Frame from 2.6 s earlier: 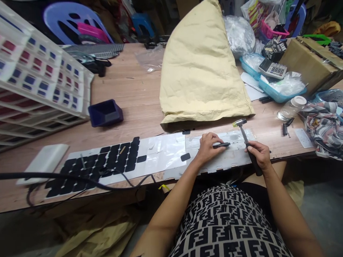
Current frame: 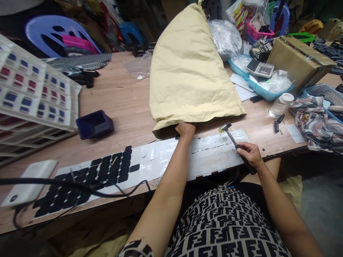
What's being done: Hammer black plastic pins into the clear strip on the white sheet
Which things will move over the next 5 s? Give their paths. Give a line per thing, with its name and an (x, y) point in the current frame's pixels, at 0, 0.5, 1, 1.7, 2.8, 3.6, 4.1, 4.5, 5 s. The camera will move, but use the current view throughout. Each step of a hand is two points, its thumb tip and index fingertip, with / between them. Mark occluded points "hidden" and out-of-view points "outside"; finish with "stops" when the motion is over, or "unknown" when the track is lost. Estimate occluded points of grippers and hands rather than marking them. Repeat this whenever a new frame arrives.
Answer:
black plastic clip: hidden hidden hidden hidden hidden (218, 142) (218, 139) (217, 139) (223, 156)
left hand: (194, 122)/(189, 120) (214, 141)/(214, 137) (215, 140)/(215, 137) (215, 139)/(215, 137) (185, 127)/(183, 127) (217, 145)/(216, 143) (218, 142)/(218, 139) (217, 142)/(218, 139) (221, 159)/(223, 154)

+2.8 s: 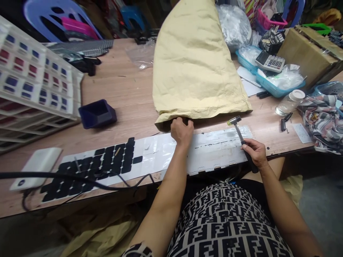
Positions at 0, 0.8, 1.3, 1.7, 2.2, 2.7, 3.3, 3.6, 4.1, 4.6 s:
small mallet with black handle: (242, 141) (241, 142) (241, 145) (238, 147) (246, 142) (244, 142) (243, 142) (243, 143) (239, 146) (237, 148)
black plastic clip: hidden (222, 138) (222, 135) (221, 135) (227, 153) hidden hidden hidden hidden hidden
black plastic clip: hidden hidden hidden hidden hidden hidden hidden (186, 127) (220, 137) (219, 137)
left hand: (189, 121)/(187, 121) (221, 141)/(220, 139) (221, 138)/(221, 135) (221, 138)/(222, 135) (225, 155)/(226, 151) (221, 175)/(226, 172) (184, 121)/(182, 120) (190, 129)/(187, 128) (219, 139)/(220, 136) (219, 140)/(219, 136)
right hand: (242, 145)/(242, 141) (242, 146)/(241, 142) (243, 151)/(241, 146) (240, 152)/(237, 147) (247, 146)/(246, 142) (245, 147)/(244, 143) (244, 148)/(243, 143) (244, 148)/(242, 144) (240, 151)/(239, 146) (238, 152)/(235, 148)

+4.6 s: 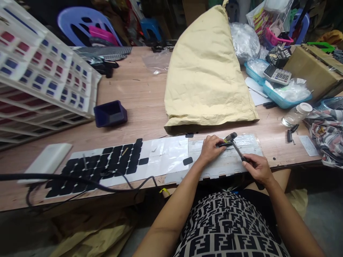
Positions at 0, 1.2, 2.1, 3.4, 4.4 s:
small mallet with black handle: (243, 157) (249, 152) (260, 148) (246, 158) (253, 151)
left hand: (225, 147)/(225, 143) (229, 183)/(229, 181) (255, 120)/(253, 121) (229, 145)/(228, 142) (226, 182)/(228, 182)
right hand: (243, 161)/(241, 157) (249, 158)/(248, 152) (260, 153)/(259, 149) (247, 162)/(245, 158) (252, 154)/(251, 150)

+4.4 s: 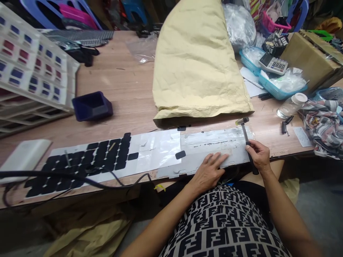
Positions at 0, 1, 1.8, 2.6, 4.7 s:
small mallet with black handle: (248, 143) (247, 143) (245, 147) (238, 150) (243, 146)
left hand: (221, 175)/(222, 175) (193, 114)/(188, 116) (221, 140)/(221, 137) (221, 139)/(222, 136) (196, 117)/(191, 114)
right hand: (247, 146)/(246, 142) (246, 147)/(245, 143) (245, 151)/(244, 146) (239, 154)/(237, 150) (244, 151)/(242, 147)

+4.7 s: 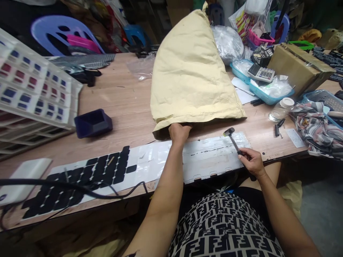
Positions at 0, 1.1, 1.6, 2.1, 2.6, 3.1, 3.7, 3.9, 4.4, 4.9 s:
black plastic clip: hidden (217, 143) (216, 142) (222, 167) hidden hidden hidden hidden hidden hidden
black plastic clip: hidden hidden hidden hidden hidden hidden (179, 135) (193, 138) (217, 145) (216, 144)
left hand: (192, 126)/(187, 123) (218, 145)/(218, 142) (218, 145)/(218, 142) (221, 170)/(223, 166) (222, 186)/(223, 181) (175, 125)/(174, 123) (181, 136)/(179, 135) (193, 143)/(193, 139) (217, 148)/(217, 145) (217, 147)/(217, 143)

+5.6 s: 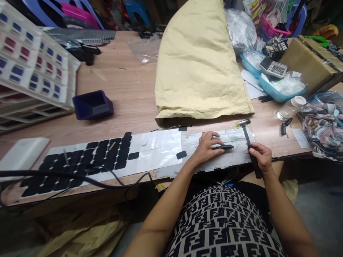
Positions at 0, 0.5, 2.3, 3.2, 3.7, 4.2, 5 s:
small mallet with black handle: (249, 145) (246, 146) (244, 147) (240, 149) (240, 148) (241, 146) (242, 144)
left hand: (223, 150)/(224, 147) (219, 177)/(221, 175) (190, 114)/(181, 112) (220, 140)/(219, 136) (220, 140)/(219, 136) (220, 139)/(219, 136) (225, 177)/(224, 174)
right hand: (250, 149)/(248, 145) (246, 151)/(246, 146) (244, 153)/(243, 148) (241, 154)/(240, 149) (241, 152)/(239, 148) (242, 150)/(241, 146) (242, 150)/(241, 145)

